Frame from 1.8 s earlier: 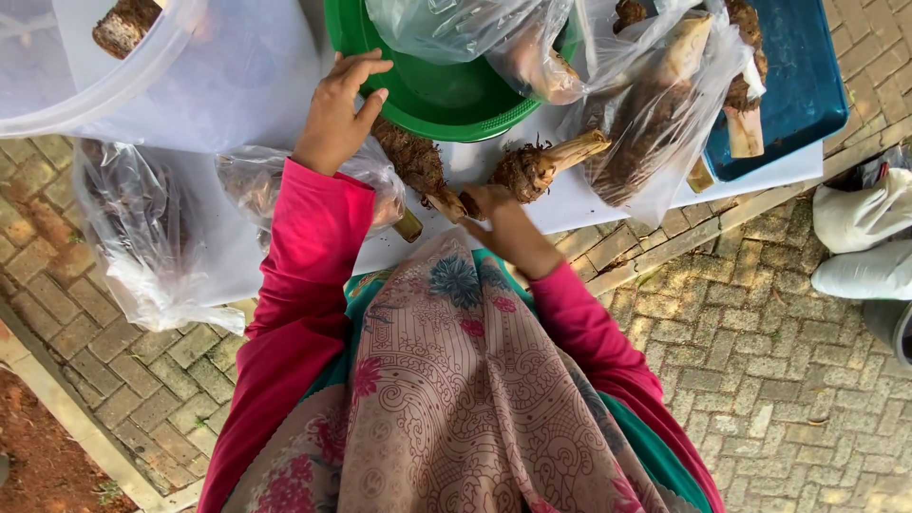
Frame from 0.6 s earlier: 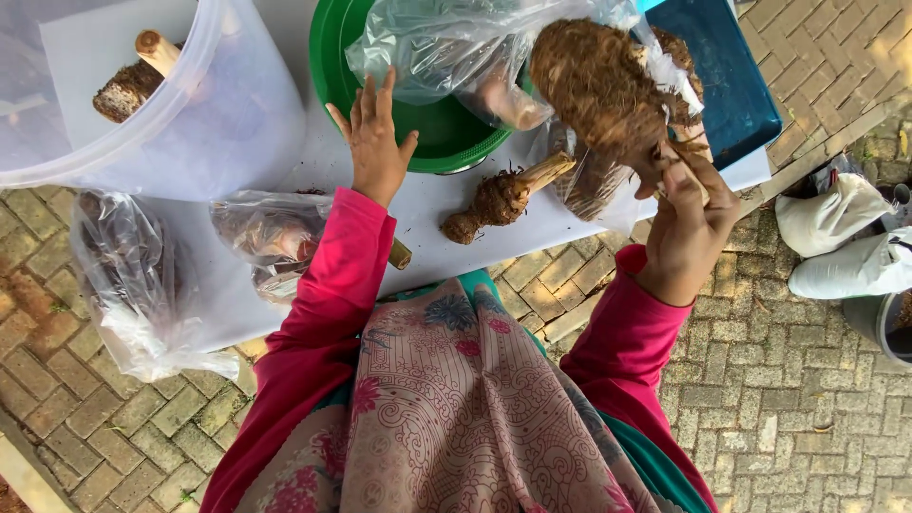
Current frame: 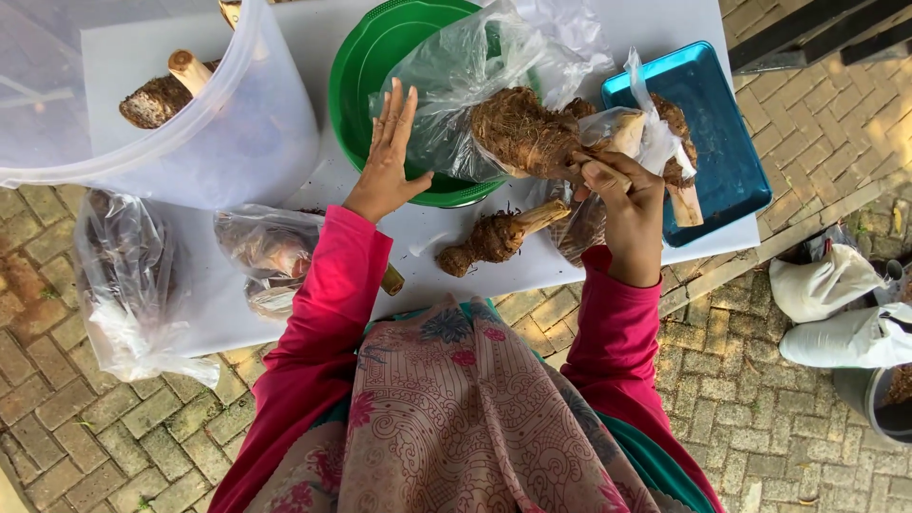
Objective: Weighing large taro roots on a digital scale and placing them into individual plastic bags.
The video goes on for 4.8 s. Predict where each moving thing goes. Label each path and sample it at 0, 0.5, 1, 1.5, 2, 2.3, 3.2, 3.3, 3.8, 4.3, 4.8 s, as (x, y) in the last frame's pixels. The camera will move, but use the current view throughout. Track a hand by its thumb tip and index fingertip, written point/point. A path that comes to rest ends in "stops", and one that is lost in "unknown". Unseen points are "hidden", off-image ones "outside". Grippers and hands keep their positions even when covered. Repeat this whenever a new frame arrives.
oval taro root with thin stalk: (534, 138) (518, 119) (458, 97) (440, 122) (447, 143) stops
large taro root with thick pink stalk: hidden hidden hidden hidden (479, 96) (489, 96) (490, 108) (492, 108) (495, 109) (500, 109) (498, 122)
clear plastic bag: (463, 93) (436, 99) (450, 87) (447, 94) (463, 120) stops
green plastic bowl: (435, 103) (435, 103) (435, 103) (435, 103) (420, 88) (426, 93) (433, 106) stops
left hand: (431, 174)/(413, 88) (391, 127)/(395, 108) (406, 140)/(413, 129) (432, 157)/(441, 123) (354, 140)/(311, 97) (361, 140)/(321, 98) (359, 131)/(299, 97) (359, 132)/(300, 97) (361, 133)/(301, 96) (347, 134)/(286, 88) (361, 149)/(333, 100)
right hand: (590, 165)/(582, 154) (588, 153)/(577, 145) (459, 130)/(454, 119) (449, 144)/(447, 118) (469, 132)/(469, 115) (477, 127)/(472, 114) (500, 137)/(495, 120) (501, 138)/(495, 121) (498, 141)/(493, 124) (507, 140)/(505, 122) (489, 155)/(484, 136)

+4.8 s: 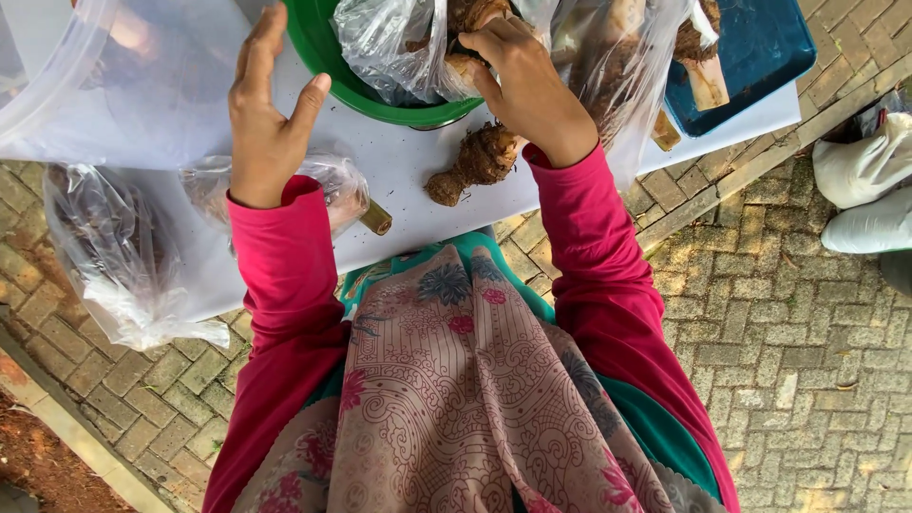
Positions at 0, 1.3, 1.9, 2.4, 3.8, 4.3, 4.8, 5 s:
large taro root with thick pink stalk: (482, 20) (511, 11) (511, 11) (511, 11) (466, 19) (471, 25) (466, 28) (465, 39)
taro root with green stalk: (373, 215) (333, 148) (339, 145) (283, 153) stops
clear plastic bag: (420, 46) (420, 46) (420, 46) (420, 46) (417, 12) (418, 15) (420, 26) (423, 21)
left hand: (319, 77)/(269, 15) (305, 222)/(304, 227) (338, 209)/(338, 211) (351, 190)/(345, 188) (365, 60)/(361, 48) (407, 53)/(400, 20) (389, 48)/(387, 2) (371, 48)/(375, 3)
right hand: (473, 65)/(464, 40) (403, 174)/(410, 186) (396, 180)/(390, 164) (507, 185)/(534, 200) (497, 35)/(495, 13) (476, 42)/(485, 7) (487, 56)/(505, 23) (523, 61)/(542, 33)

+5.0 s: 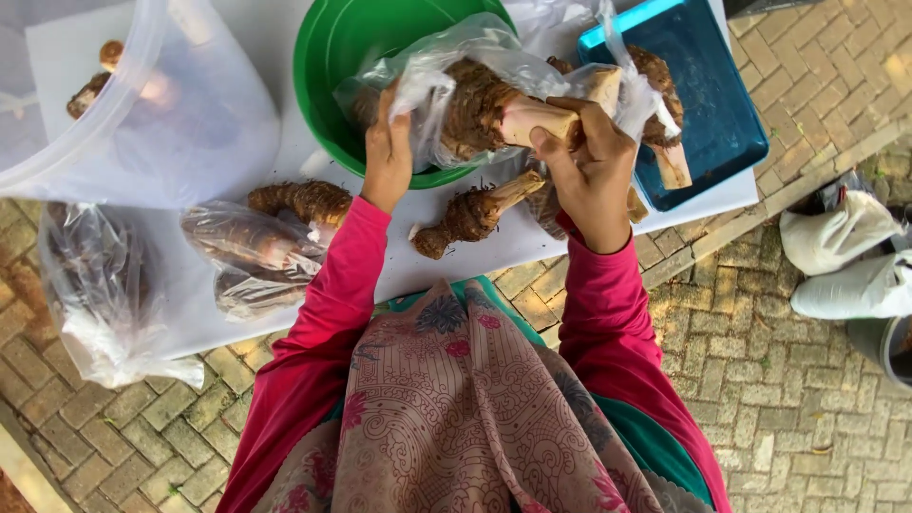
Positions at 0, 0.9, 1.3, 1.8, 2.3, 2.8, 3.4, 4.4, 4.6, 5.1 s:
large taro root with thick pink stalk: (492, 111) (782, 87) (715, 75) (697, 95) (700, 62) stops
knobbly taro root with long stalk: (472, 215) (472, 215) (472, 215) (472, 215) (472, 207) (599, 144) (465, 35) hidden hidden hidden
clear plastic bag: (449, 93) (456, 98) (450, 97) (444, 101) (452, 97) (450, 93) (402, 76) (427, 66) (427, 63) (422, 53)
left hand: (399, 111)/(404, 74) (374, 106)/(403, 79) (363, 117)/(384, 108) (358, 117)/(380, 102) (370, 113)/(392, 106) (384, 117)/(398, 112) (410, 121)/(424, 109) outside (491, 3)/outside outside
right hand: (538, 130)/(553, 108) (867, 184)/(833, 153) (754, 141)/(745, 129) (725, 154)/(716, 135) (499, 192)/(499, 192) (686, 168)/(677, 163) (479, 42)/(490, 33) (463, 51)/(472, 40) (465, 55)/(476, 41) (485, 51)/(480, 38)

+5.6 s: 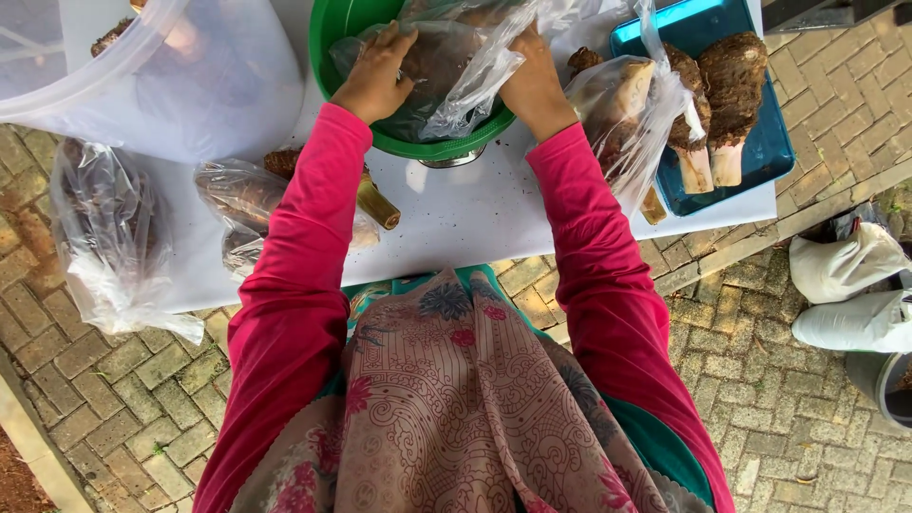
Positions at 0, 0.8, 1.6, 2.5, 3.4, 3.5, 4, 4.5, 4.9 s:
oval taro root with thin stalk: hidden hidden hidden hidden (583, 97) (621, 120) (541, 241) (462, 233) (458, 223)
clear plastic bag: (449, 64) (449, 64) (464, 64) (465, 61) (476, 90) (471, 90) (515, 80) stops
left hand: (406, 77)/(411, 27) (397, 96)/(406, 42) (385, 71)/(395, 22) (404, 107)/(408, 32) (395, 104)/(389, 38) (394, 106)/(389, 41) (425, 75)/(427, 16) (467, 100)/(471, 64) (463, 109)/(473, 78)
right hand: (486, 49)/(487, 39) (476, 33)/outside (459, 61)/(446, 33) (478, 84)/(476, 63) (648, 145)/(628, 150) (693, 169)/(666, 174) (607, 249)/(592, 263) (518, 227)/(509, 226) (509, 229)/(520, 219)

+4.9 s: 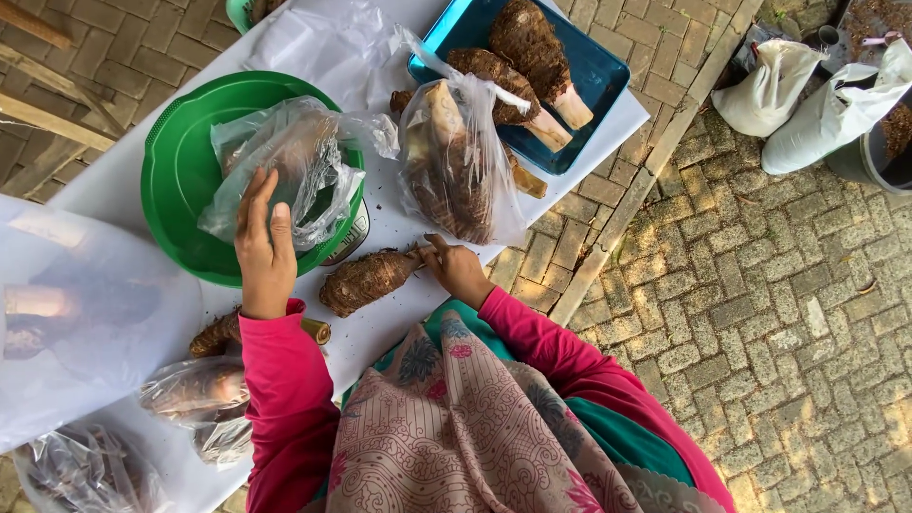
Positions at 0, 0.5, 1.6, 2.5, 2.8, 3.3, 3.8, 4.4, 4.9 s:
oval taro root with thin stalk: (370, 279) (368, 281) (353, 287) stops
slender taro root with pale stalk: (502, 90) (502, 90) (531, 57) (377, 175) (310, 179) (290, 190) (265, 201) (271, 172) (260, 187)
clear plastic bag: (289, 167) (289, 167) (255, 173) (229, 205) (225, 209) (227, 223) (221, 210) stops
green plastic bowl: (252, 178) (252, 178) (252, 178) (252, 178) (252, 178) (252, 178) (252, 178) (251, 158) (246, 176)
left hand: (280, 205)/(274, 174) (332, 221)/(277, 174) (301, 214)/(291, 197) (359, 231)/(367, 229) (372, 224)/(384, 221) (379, 224)/(389, 219) (210, 270)/(150, 279) (224, 244)/(174, 225) (216, 238)/(153, 235)
right hand: (424, 254)/(429, 239) (414, 263)/(420, 238) (558, 120)/(573, 110) (406, 200)/(414, 153) (384, 197)/(395, 159) (364, 166)/(352, 161) (318, 185)/(312, 176) (323, 166)/(309, 169) (366, 141)/(372, 143)

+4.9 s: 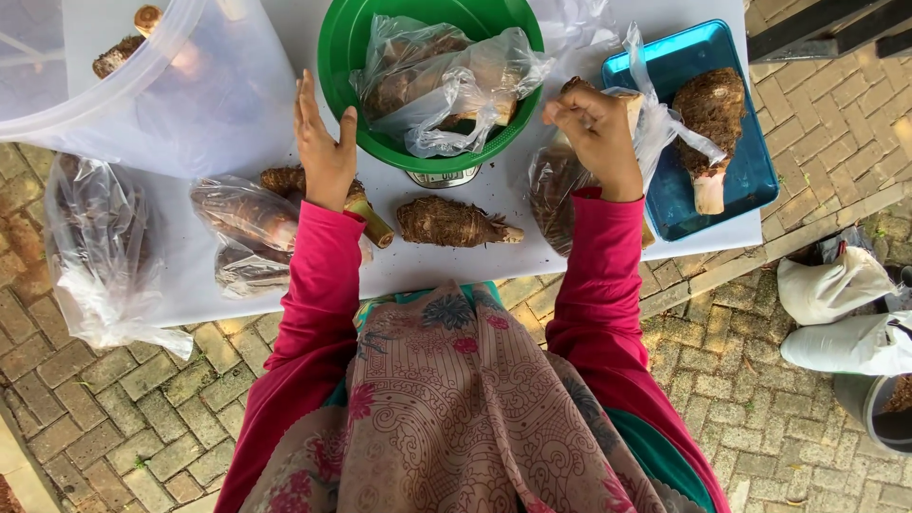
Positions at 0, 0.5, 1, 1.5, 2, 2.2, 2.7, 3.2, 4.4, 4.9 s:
large taro root with thick pink stalk: (708, 125) (708, 125) (708, 125) (708, 125) (708, 125) (708, 125) (708, 125) (708, 125) (737, 140) (571, 137)
slender taro root with pale stalk: (435, 88) (435, 88) (435, 88) (453, 94) (459, 91) (508, 108) (609, 219) (763, 196) (692, 159) (692, 159)
clear plastic bag: (445, 86) (445, 86) (445, 86) (451, 81) (453, 76) (448, 84) (452, 94) (472, 84) (443, 92) (444, 84)
left hand: (351, 109)/(305, 70) (345, 111)/(313, 75) (355, 115)/(328, 78) (451, 128)/(427, 74) (421, 124)/(419, 67) (403, 121)/(394, 72) (403, 115)/(393, 72) (416, 114)/(406, 67) (415, 139)/(396, 90) (435, 148)/(436, 100)
right hand: (550, 110)/(552, 114) (567, 106)/(561, 119) (548, 107)/(542, 118) (481, 107)/(483, 84) (472, 116)/(477, 105) (537, 128)/(550, 119) (674, 272)/(665, 258) (750, 270)/(736, 264) (717, 195)/(746, 202) (604, 198)/(617, 173)

